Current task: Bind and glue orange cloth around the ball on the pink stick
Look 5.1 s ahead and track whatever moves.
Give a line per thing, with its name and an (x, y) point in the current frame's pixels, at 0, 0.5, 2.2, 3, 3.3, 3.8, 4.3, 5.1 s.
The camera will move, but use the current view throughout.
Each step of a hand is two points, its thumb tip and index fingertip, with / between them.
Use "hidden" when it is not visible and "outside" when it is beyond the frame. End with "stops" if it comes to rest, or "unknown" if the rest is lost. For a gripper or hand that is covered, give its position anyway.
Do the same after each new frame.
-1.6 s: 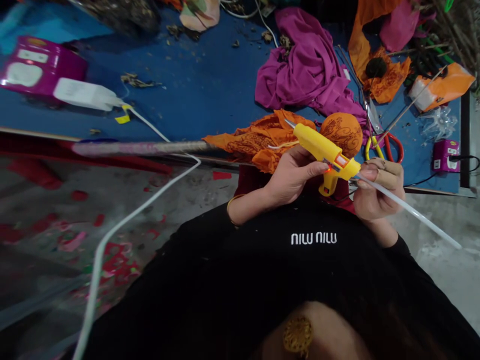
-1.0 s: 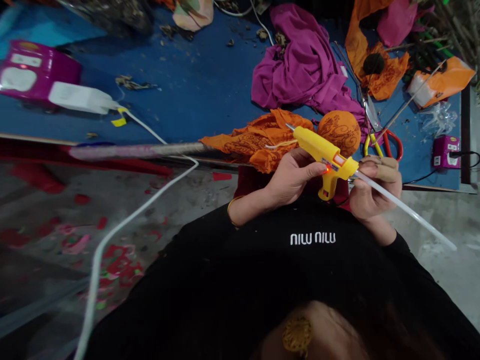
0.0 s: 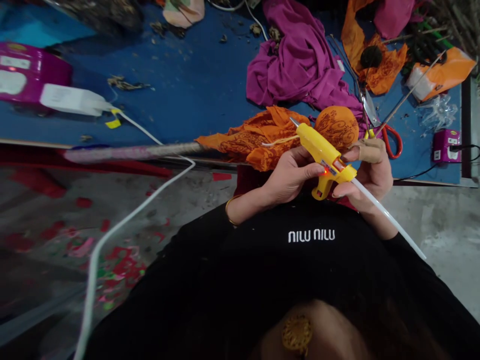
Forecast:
yellow hot glue gun: (323, 153) (320, 151) (316, 150) (327, 157) (342, 150) (348, 146) (326, 156) (341, 154)
translucent white glue stick: (390, 218) (399, 217) (397, 211) (395, 201) (404, 204) (418, 200) (403, 209) (412, 219)
pink stick with orange cloth-wrapped ball: (233, 144) (233, 144) (233, 144) (233, 144) (233, 144) (225, 139) (223, 141) (221, 142)
thin yellow tie strip: (279, 142) (279, 142) (279, 142) (279, 142) (279, 142) (294, 134) (294, 138) (294, 145)
left hand: (329, 168)/(326, 160) (324, 164)/(320, 156) (322, 162)/(318, 152) (331, 174)/(328, 160) (335, 179)/(330, 162) (298, 155)/(297, 143) (289, 152)/(291, 153) (292, 159)/(293, 157)
right hand: (335, 196)/(344, 156) (348, 176)/(347, 177) (346, 180)/(349, 178) (324, 181)/(314, 155) (336, 169)/(328, 157) (339, 166)/(335, 149) (317, 173)/(326, 138) (329, 171)/(339, 142)

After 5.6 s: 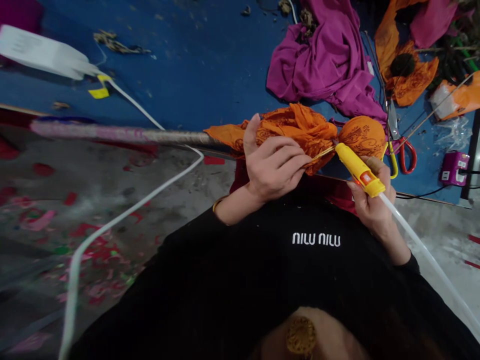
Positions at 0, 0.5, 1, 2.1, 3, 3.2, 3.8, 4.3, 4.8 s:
yellow hot glue gun: (359, 168) (359, 169) (364, 175) (394, 169) outside (470, 131) (468, 136) stops
translucent white glue stick: (431, 260) (430, 260) (434, 266) (455, 241) (472, 162) (424, 135) (432, 130) stops
thin yellow tie strip: (321, 154) (322, 156) hidden (325, 153) (331, 152) (331, 151) (328, 151) (330, 141) (328, 131)
right hand: (346, 184)/(359, 159) (345, 183)/(355, 162) (347, 189)/(361, 167) (384, 189)/(387, 166) (454, 140)/(478, 130) (439, 152)/(470, 137) (439, 126)/(459, 120) (338, 150)/(329, 147) (331, 149)/(325, 143)

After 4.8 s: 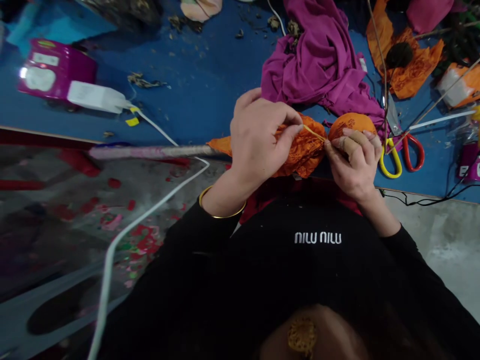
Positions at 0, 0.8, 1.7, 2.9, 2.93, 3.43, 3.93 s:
left hand: (301, 125)/(298, 131) (289, 132)/(292, 139) (315, 157)/(308, 143) (294, 132)/(288, 128) (294, 132)/(288, 128) (289, 125)/(289, 118) (312, 144)/(321, 124)
right hand: (326, 150)/(320, 145) (328, 152)/(323, 143) (327, 146)/(324, 142) (317, 127)/(317, 125) (317, 126)/(317, 125) (317, 138)/(309, 140) (321, 142)/(313, 138)

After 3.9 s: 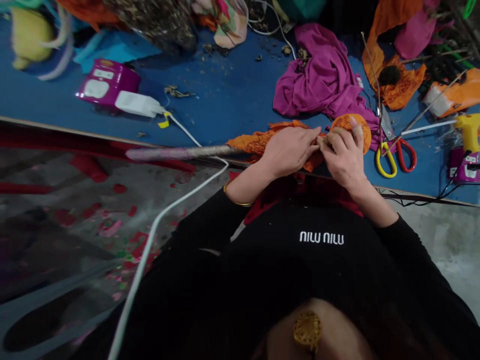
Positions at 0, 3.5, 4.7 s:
pink stick with orange cloth-wrapped ball: (255, 144) (275, 132) (275, 136)
left hand: (316, 145)/(323, 129) (333, 118)/(335, 78) (300, 105)/(303, 99)
right hand: (323, 143)/(316, 141) (375, 101)/(390, 76) (364, 107)/(369, 101)

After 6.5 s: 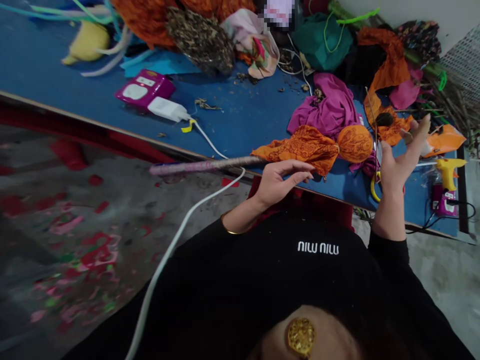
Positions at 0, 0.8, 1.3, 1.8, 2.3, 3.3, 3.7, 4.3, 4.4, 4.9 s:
pink stick with orange cloth-wrapped ball: (279, 152) (275, 118) (284, 119) (277, 121) (278, 122) (276, 125) (276, 125) (268, 133) stops
thin yellow tie strip: (337, 148) (351, 136) (340, 132) hidden hidden hidden (331, 156) (329, 159) (328, 162) (333, 156)
thin dark wire: hidden hidden hidden hidden hidden (400, 107) (397, 83) (328, 143) (326, 141) (323, 135)
left hand: (311, 171)/(313, 169) (292, 134)/(293, 111) (340, 118)/(343, 112) (325, 131)/(328, 130) (320, 133)/(328, 126) (367, 122)/(373, 117) (362, 77)/(351, 94) (310, 155)/(312, 145) (304, 157)/(308, 147) (298, 152)/(294, 145)
right hand: (382, 141)/(409, 117) (355, 149)/(380, 123) (342, 144)/(365, 120) (393, 141)/(393, 138) (366, 127)/(363, 131) (463, 55)/(433, 89) (469, 80)/(454, 94) (327, 174)/(335, 149) (326, 180)/(333, 154) (337, 179)/(333, 163)

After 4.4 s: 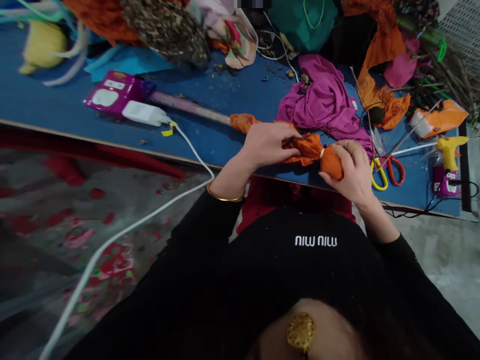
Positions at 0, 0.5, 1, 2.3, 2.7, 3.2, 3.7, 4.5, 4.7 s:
yellow hot glue gun: (450, 149) (450, 149) (450, 149) (450, 149) (450, 146) (458, 143) (454, 155) (327, 164) (319, 163)
translucent white glue stick: (415, 149) (415, 149) (415, 149) (415, 149) (414, 149) (416, 149) (409, 161) (375, 221) (361, 222)
pink stick with orange cloth-wrapped ball: (253, 127) (256, 128) (261, 128) (261, 129) (262, 129) (265, 130) (266, 129) (261, 128) (259, 128)
thin yellow tie strip: (322, 153) (326, 146) hidden (326, 146) stops
thin dark wire: (319, 130) (314, 123) (333, 134) (329, 137) (335, 139) stops
left hand: (297, 149)/(300, 139) (290, 145)/(285, 138) (325, 136)/(324, 140) (309, 152)/(310, 145) (307, 153)/(308, 146) (304, 153)/(308, 146) (304, 156)/(307, 153) (298, 157)/(305, 156) (293, 155)/(303, 155)
right hand: (321, 171)/(326, 143) (334, 169)/(327, 153) (324, 142)/(322, 120) (342, 138)/(338, 132) (430, 158)/(452, 146) (436, 165)/(465, 145) (443, 160)/(443, 154) (319, 176)/(329, 167) (310, 173)/(323, 166)

